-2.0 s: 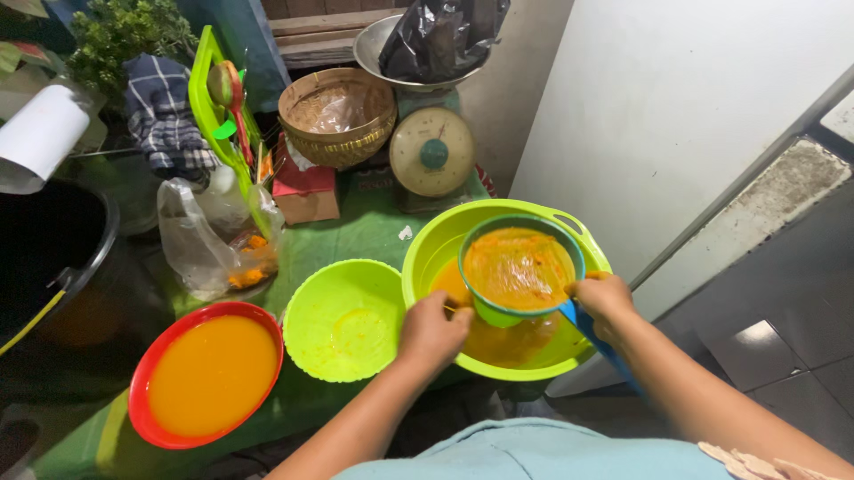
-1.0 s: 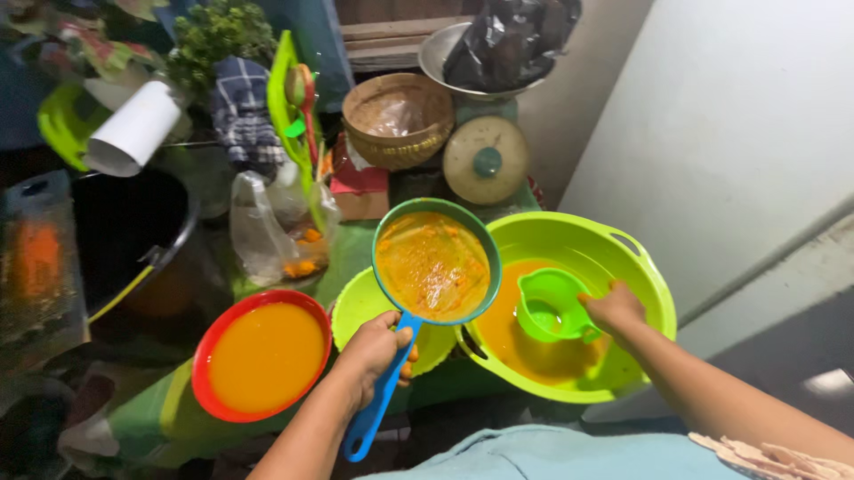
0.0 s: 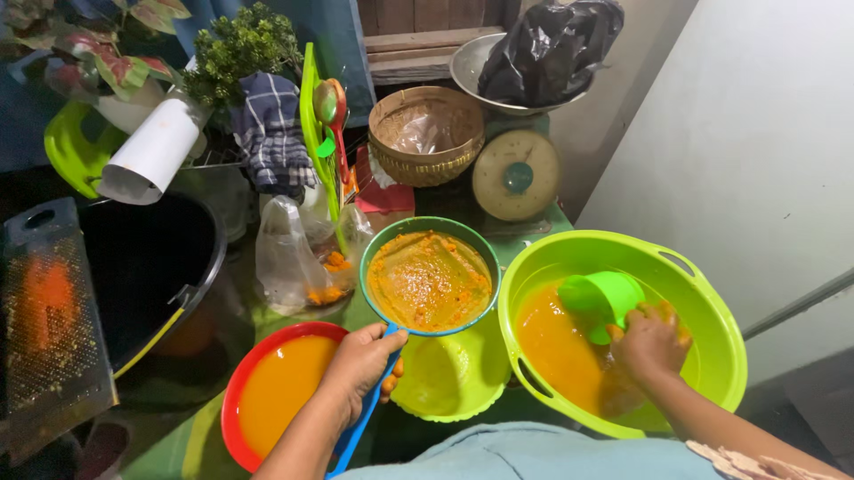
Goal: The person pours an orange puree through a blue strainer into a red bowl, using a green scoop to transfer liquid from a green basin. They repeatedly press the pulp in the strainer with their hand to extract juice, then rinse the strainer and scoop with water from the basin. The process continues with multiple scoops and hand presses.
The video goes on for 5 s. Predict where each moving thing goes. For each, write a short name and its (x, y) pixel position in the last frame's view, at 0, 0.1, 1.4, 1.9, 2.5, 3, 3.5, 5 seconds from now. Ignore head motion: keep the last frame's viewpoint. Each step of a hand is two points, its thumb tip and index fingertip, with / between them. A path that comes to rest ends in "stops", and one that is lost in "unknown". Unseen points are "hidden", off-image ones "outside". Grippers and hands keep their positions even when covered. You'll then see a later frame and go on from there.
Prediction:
blue-handled strainer: (430, 279) (426, 280) (431, 326) stops
green plastic scoop cup: (602, 301) (581, 307) (493, 285) (491, 289) (483, 283) (456, 289) (567, 262) (547, 276)
left hand: (404, 335)/(400, 348) (402, 335)/(398, 350) (400, 376)/(395, 393) stops
right hand: (611, 332)/(629, 323) (589, 340)/(606, 332) (522, 299)/(546, 283) (515, 304)/(540, 288) (505, 315)/(524, 300) (490, 343)/(499, 328) (601, 268)/(603, 281) (590, 291)/(589, 297)

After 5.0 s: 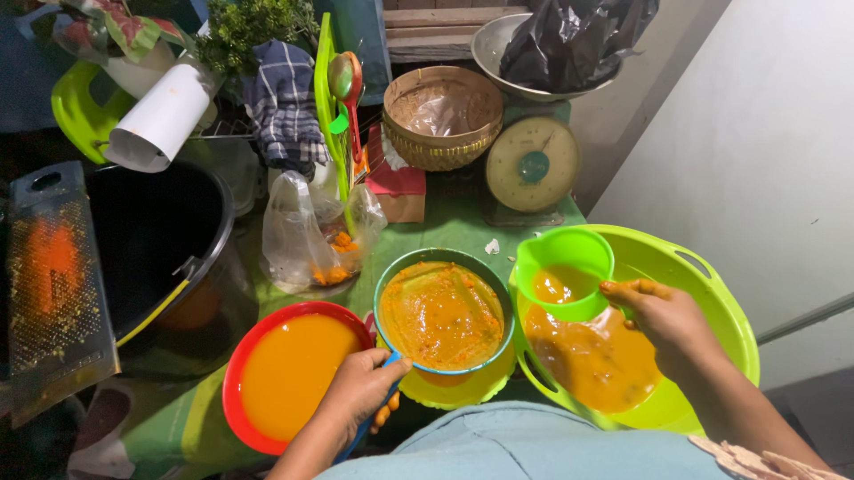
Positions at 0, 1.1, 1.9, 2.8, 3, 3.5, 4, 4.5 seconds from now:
green plastic scoop cup: (566, 272) (523, 272) (504, 277) (638, 298) (650, 313) (564, 319) (568, 275) (529, 265)
right hand: (608, 290)/(607, 297) (546, 302)/(563, 290) (523, 330)/(541, 318) (632, 319)/(657, 318) (633, 339)/(651, 333) (575, 351)/(588, 352) (603, 297)/(603, 304) (556, 300)/(573, 290)

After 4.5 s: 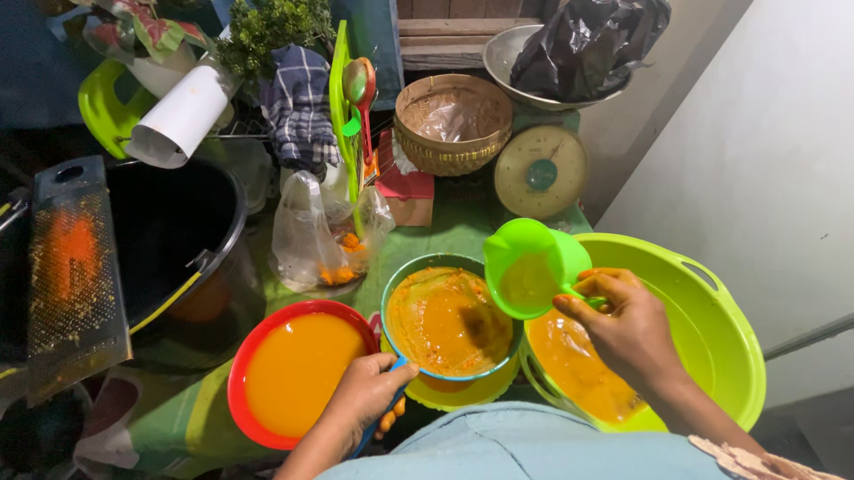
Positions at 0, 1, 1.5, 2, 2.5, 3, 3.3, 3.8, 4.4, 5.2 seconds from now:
blue-handled strainer: (450, 319) (448, 324) (456, 325) (460, 329) (457, 331) stops
green plastic scoop cup: (534, 268) (503, 278) (542, 264) (645, 321) (555, 339) (585, 280) (569, 266) (538, 282) (510, 284) (609, 321)
left hand: (414, 366)/(408, 384) (416, 370)/(410, 389) (422, 373)/(417, 392) (427, 386)/(419, 408) (428, 388)/(421, 409) (430, 391)/(424, 411) (436, 388)/(429, 406) (433, 390)/(427, 409) (435, 391)/(429, 411) (429, 393)/(421, 414)
right hand: (560, 304)/(577, 295) (525, 342)/(540, 330) (586, 304)/(582, 302) (641, 349)/(657, 342) (576, 366)/(588, 362) (622, 306)/(625, 313) (597, 301)/(613, 290) (559, 327)/(575, 312) (545, 353)/(556, 335) (635, 343)/(640, 350)

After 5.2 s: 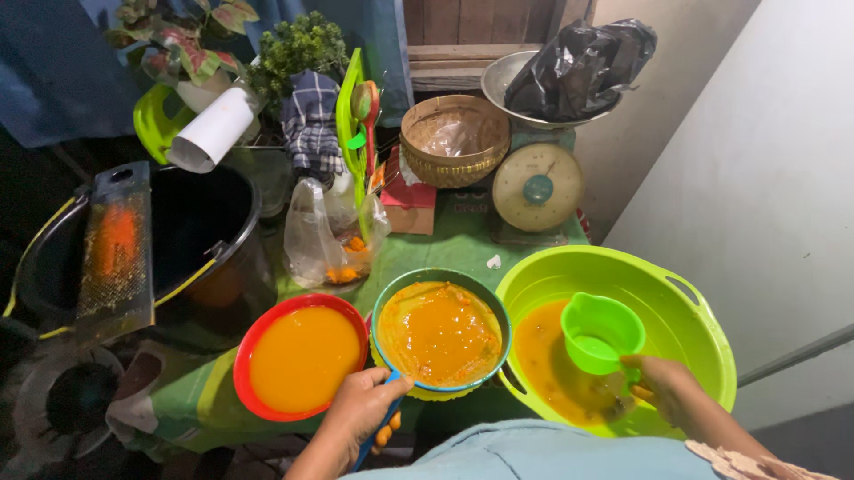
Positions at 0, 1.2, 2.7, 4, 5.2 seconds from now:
blue-handled strainer: (440, 332) (426, 326) (426, 314) stops
left hand: (408, 381)/(400, 400) (395, 374)/(389, 384) (393, 361)/(388, 370) stops
right hand: (625, 356)/(631, 364) (451, 318)/(442, 311) (432, 330)/(415, 309) (419, 352)/(419, 344) (437, 289)/(430, 293)

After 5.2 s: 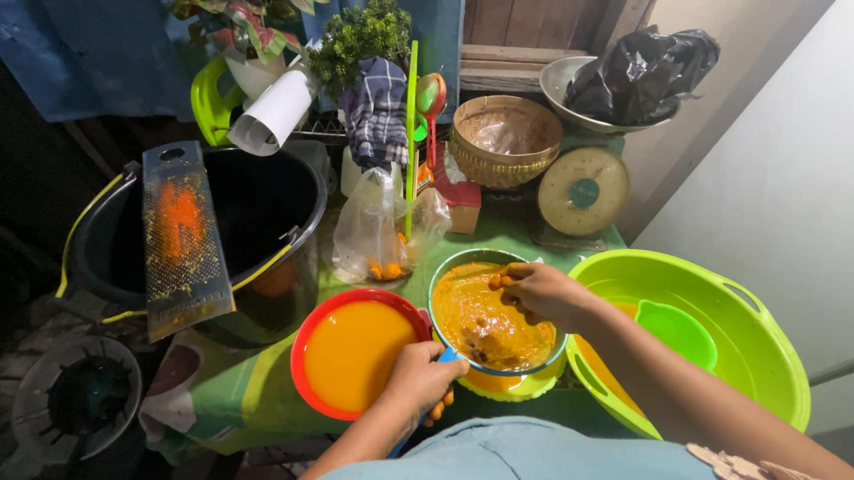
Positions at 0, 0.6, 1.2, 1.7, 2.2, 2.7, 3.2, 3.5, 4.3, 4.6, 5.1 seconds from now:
left hand: (466, 362)/(458, 374) (465, 365)/(457, 377) (466, 365)/(458, 377) (465, 362)/(458, 372) (467, 360)/(460, 370) (475, 365)/(468, 371) (472, 367)/(474, 363) (472, 360)/(467, 363) stops
right hand: (503, 288)/(493, 291) (521, 298)/(503, 292) (503, 299)/(490, 297) (487, 330)/(472, 327) (476, 338)/(471, 330) (486, 269)/(488, 258) (456, 285)/(450, 272) (480, 321)/(471, 311) (465, 322)/(462, 312) (493, 290)/(478, 265) (473, 299)/(456, 262)

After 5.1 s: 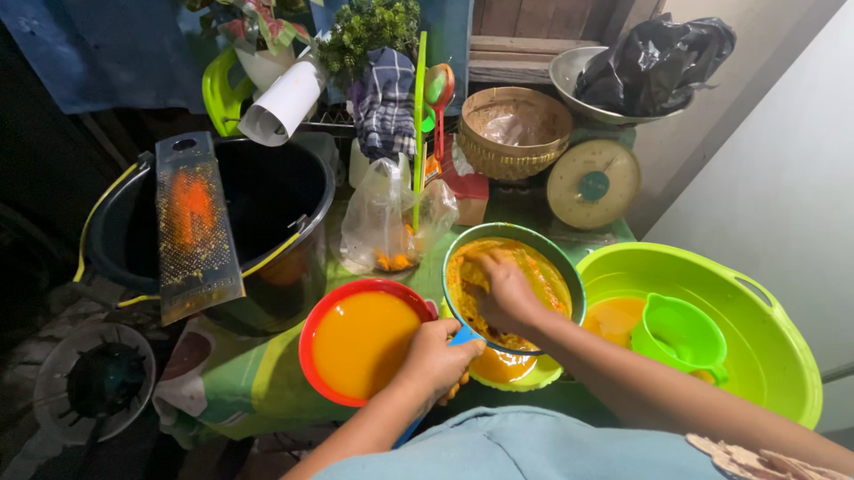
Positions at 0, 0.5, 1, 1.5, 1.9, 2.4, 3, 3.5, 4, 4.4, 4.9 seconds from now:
right hand: (481, 290)/(465, 253) (479, 299)/(466, 276) (507, 303)/(502, 300) (463, 327)/(465, 316) (527, 288)/(507, 274) (492, 331)/(491, 304) (523, 269)/(506, 279) (512, 292)/(499, 284) (526, 292)/(510, 291) (502, 338)/(489, 320) (495, 341)/(488, 337)

